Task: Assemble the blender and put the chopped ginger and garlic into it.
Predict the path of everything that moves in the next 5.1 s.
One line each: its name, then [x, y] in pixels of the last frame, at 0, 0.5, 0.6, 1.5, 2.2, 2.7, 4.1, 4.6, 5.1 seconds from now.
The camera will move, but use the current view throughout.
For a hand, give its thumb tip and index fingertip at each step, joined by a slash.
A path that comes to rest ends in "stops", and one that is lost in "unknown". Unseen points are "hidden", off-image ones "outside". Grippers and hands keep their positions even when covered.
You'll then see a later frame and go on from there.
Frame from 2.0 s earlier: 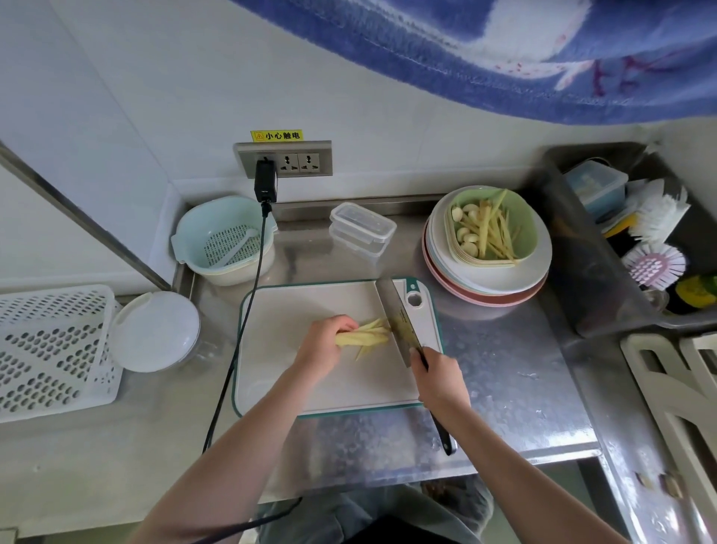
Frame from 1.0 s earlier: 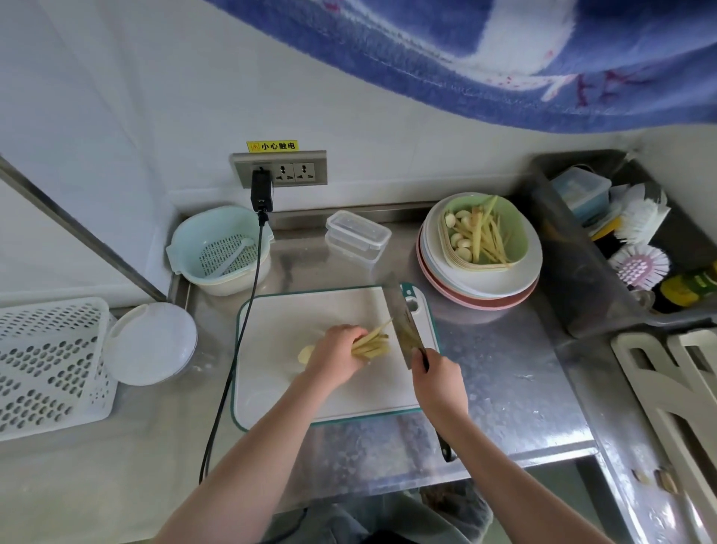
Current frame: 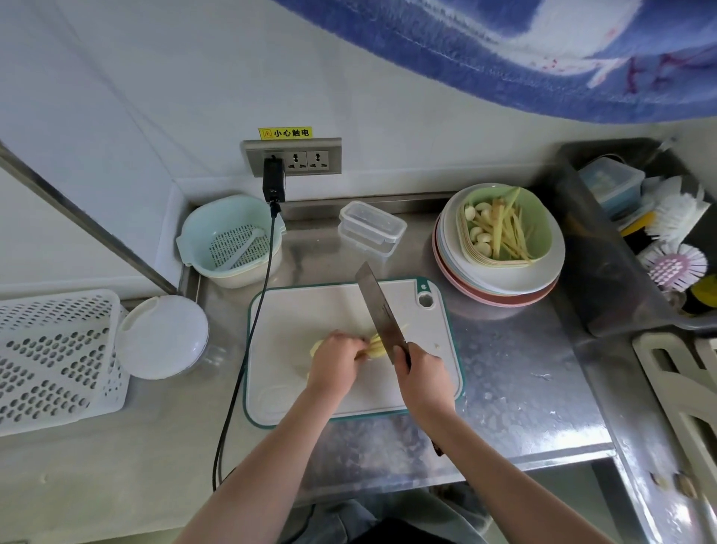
kitchen knife with black handle: [395, 342] [402, 331] [394, 340] [386, 332] [376, 338] [412, 324] [393, 346] [355, 357] [349, 365]
bunch of ginger strips: [373, 347] [378, 344] [376, 346] [365, 350] [385, 337] [378, 338] [387, 327] stops
peeled garlic cloves: [315, 349] [315, 349] [315, 349] [315, 349] [315, 349] [315, 349] [319, 362] stops
left hand: [369, 349]/[370, 343] [370, 353]/[371, 342] [369, 352]/[371, 347] [353, 357]/[355, 349] [352, 357]/[353, 355] [364, 344]/[355, 339] [313, 359]/[321, 349] [318, 386]/[322, 345] [313, 382]/[309, 352]
right hand: [400, 344]/[404, 363] [409, 336]/[414, 343] [402, 347]/[406, 351] [390, 336]/[395, 346] [382, 352]/[385, 355] [415, 333]/[420, 348] [396, 352]/[404, 360] [361, 364]/[365, 375] [352, 372]/[356, 384]

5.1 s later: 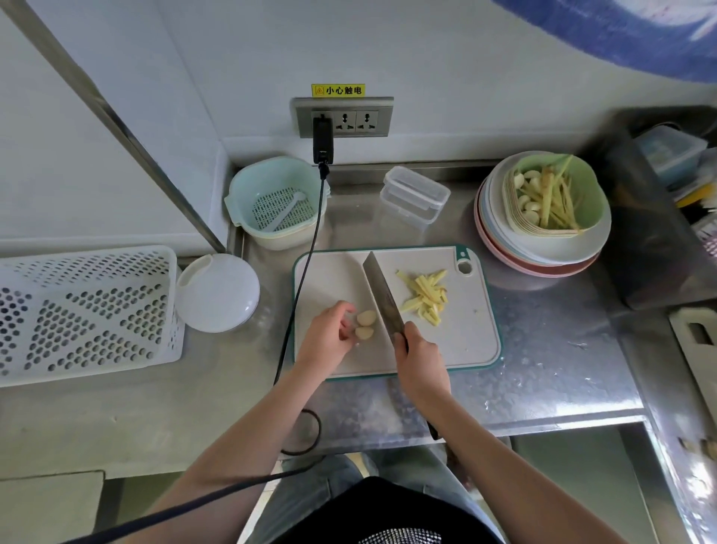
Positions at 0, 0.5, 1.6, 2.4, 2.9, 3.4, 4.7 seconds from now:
kitchen knife with black handle: [395, 326] [389, 328] [399, 322] [419, 314] [413, 319] [399, 322] [399, 319]
peeled garlic cloves: [365, 325] [364, 323] [372, 317] [391, 318] [387, 319] [385, 323] [380, 314]
left hand: [357, 342]/[352, 314] [367, 335]/[362, 316] [364, 341]/[356, 322] [395, 332]/[387, 312] [391, 334]/[387, 307] [380, 329]/[374, 318] [369, 332]/[358, 311]
right hand: [398, 333]/[402, 344] [393, 331]/[397, 342] [406, 331]/[410, 337] [422, 318]/[426, 329] [417, 322]/[420, 333] [404, 330]/[407, 336] [404, 329]/[409, 339]

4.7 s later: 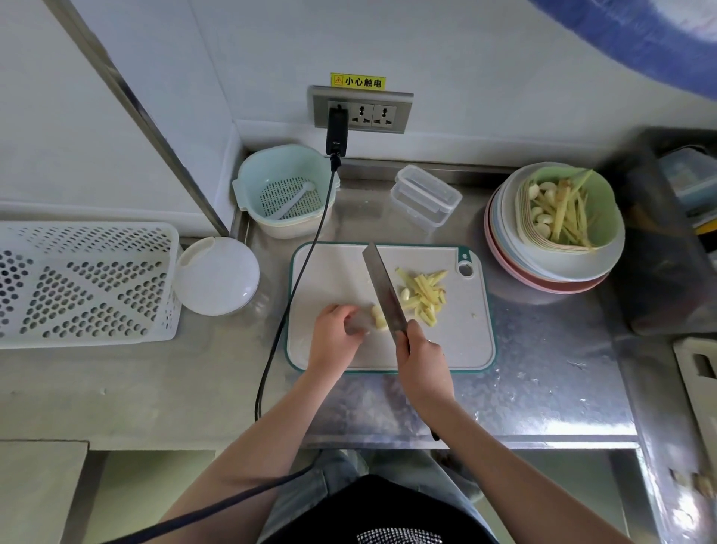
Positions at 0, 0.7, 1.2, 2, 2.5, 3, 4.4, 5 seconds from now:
kitchen knife with black handle: [397, 321] [398, 323] [395, 322] [412, 318] [394, 317] [391, 315] [445, 313] [455, 332]
left hand: [365, 330]/[356, 309] [355, 327]/[359, 311] [355, 327]/[361, 316] [356, 328]/[361, 314] [352, 327]/[358, 314] [352, 324]/[367, 306] [355, 290]/[369, 269] [368, 275]/[374, 265]
right hand: [401, 331]/[405, 342] [402, 335]/[405, 346] [397, 331]/[401, 343] [412, 321]/[411, 333] [398, 323]/[401, 334] [397, 324]/[403, 332] [453, 320]/[461, 319] [464, 346]/[476, 337]

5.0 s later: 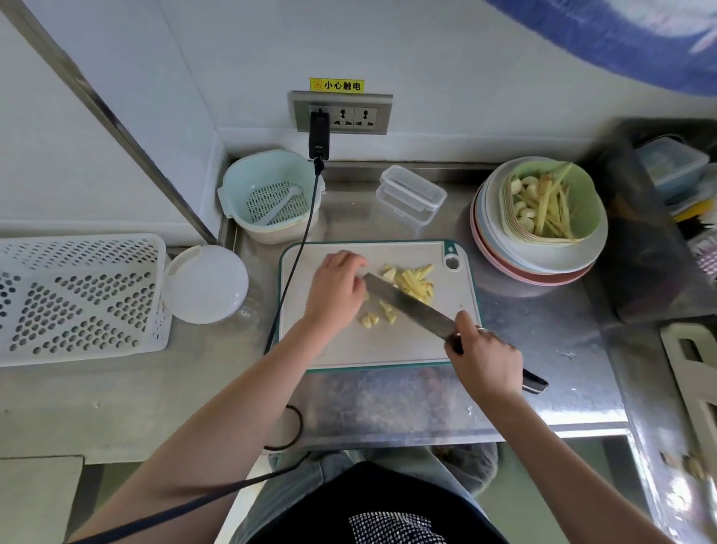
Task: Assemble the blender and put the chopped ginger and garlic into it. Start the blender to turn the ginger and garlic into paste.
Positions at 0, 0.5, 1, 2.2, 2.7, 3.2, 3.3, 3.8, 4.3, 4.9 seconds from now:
kitchen knife with black handle: [444, 329] [422, 309] [469, 321] [457, 322] stops
bunch of ginger strips: [413, 286] [403, 295] stops
clear chopper bowl with blades: [229, 303] [229, 303] [229, 303] [282, 312] [332, 329] [348, 321] [348, 321] [343, 314] [345, 302] [357, 293]
round white chopper lid: [205, 284] [205, 284] [205, 284] [273, 293] [334, 314] [348, 305] [348, 305] [338, 302] [404, 248] [517, 301]
left hand: [356, 277]/[362, 267] [369, 304]/[360, 302] [306, 325]/[304, 304] [271, 347]/[294, 275] [282, 274]/[325, 290] [308, 278]/[357, 297] [310, 277]/[359, 301] [325, 270]/[360, 288] [298, 268]/[350, 287] [336, 292]/[357, 276]
right hand: [454, 342]/[465, 333] [438, 332]/[433, 319] [476, 314]/[480, 322] [295, 265]/[293, 267] [370, 275]/[358, 278] [303, 319]/[338, 256] [313, 329]/[333, 258] [337, 351]/[308, 269] [384, 257]/[419, 180] [499, 309]/[551, 300]

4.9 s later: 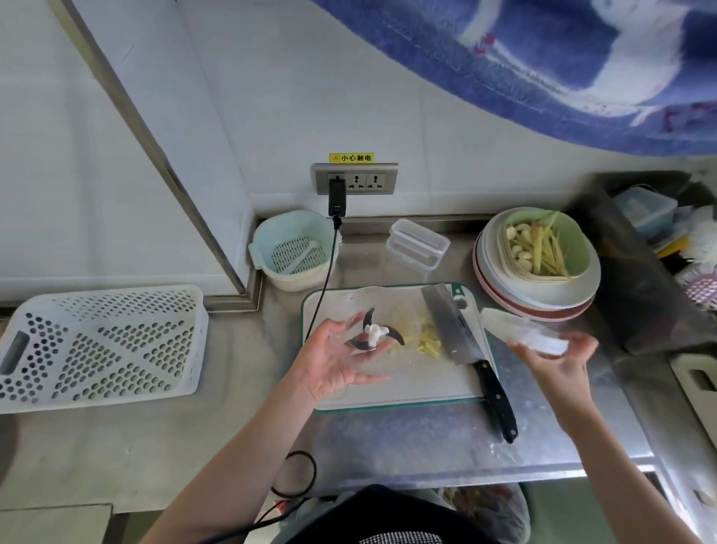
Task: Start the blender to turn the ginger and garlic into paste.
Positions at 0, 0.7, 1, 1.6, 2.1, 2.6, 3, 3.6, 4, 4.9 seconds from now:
kitchen knife with black handle: [470, 353] [470, 353] [470, 353] [470, 353] [470, 353] [470, 353] [470, 353] [465, 350] [483, 359] [456, 358]
clear chopper bowl with blades: [375, 332] [449, 325] [532, 333] outside outside outside [408, 354] [325, 339] stops
round white chopper lid: [524, 333] [537, 369] stops
left hand: [358, 329]/[375, 316] [442, 294]/[438, 302] [531, 280]/[540, 310] outside outside outside [371, 363]/[384, 342] [319, 353]/[309, 357] [409, 403]/[405, 361] [431, 329]/[398, 301]
right hand: [508, 341]/[556, 331] [471, 315]/[492, 291] [529, 330]/[535, 304] outside outside outside [461, 339]/[466, 328] [487, 384]/[495, 346] [482, 383]/[491, 366] [454, 380]/[460, 369]

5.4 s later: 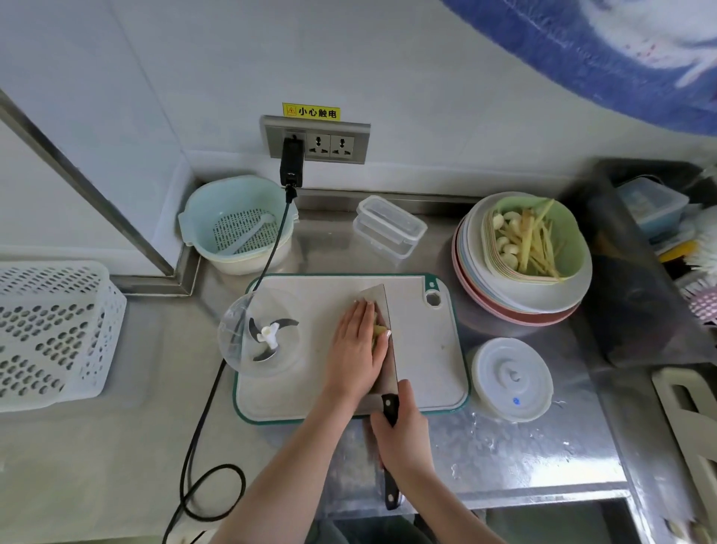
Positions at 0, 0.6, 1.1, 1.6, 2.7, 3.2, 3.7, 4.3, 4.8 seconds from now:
kitchen knife with black handle: [384, 385] [351, 349] [304, 349] [329, 340] [427, 374] [392, 410] [381, 407] [375, 387] [308, 342]
bunch of ginger strips: [379, 331] [334, 301] [274, 298] [270, 313] [249, 343] stops
peeled garlic cloves: [344, 337] [344, 337] [344, 337] [344, 337] [344, 368] [347, 366] [360, 371] hidden hidden
left hand: [384, 323]/[371, 312] [342, 297]/[326, 269] [280, 299]/[274, 284] [258, 325]/[266, 317] [347, 392]/[328, 346] [331, 373]/[322, 333] [355, 375]/[355, 343] [346, 357]/[357, 326] [252, 362]/[266, 339]
right hand: [381, 412]/[387, 409] [349, 397]/[353, 388] [295, 394]/[296, 386] [324, 387]/[320, 375] [424, 400]/[430, 399] [387, 435]/[391, 441] [373, 430]/[374, 433] [365, 416]/[371, 426] [292, 374]/[298, 379]

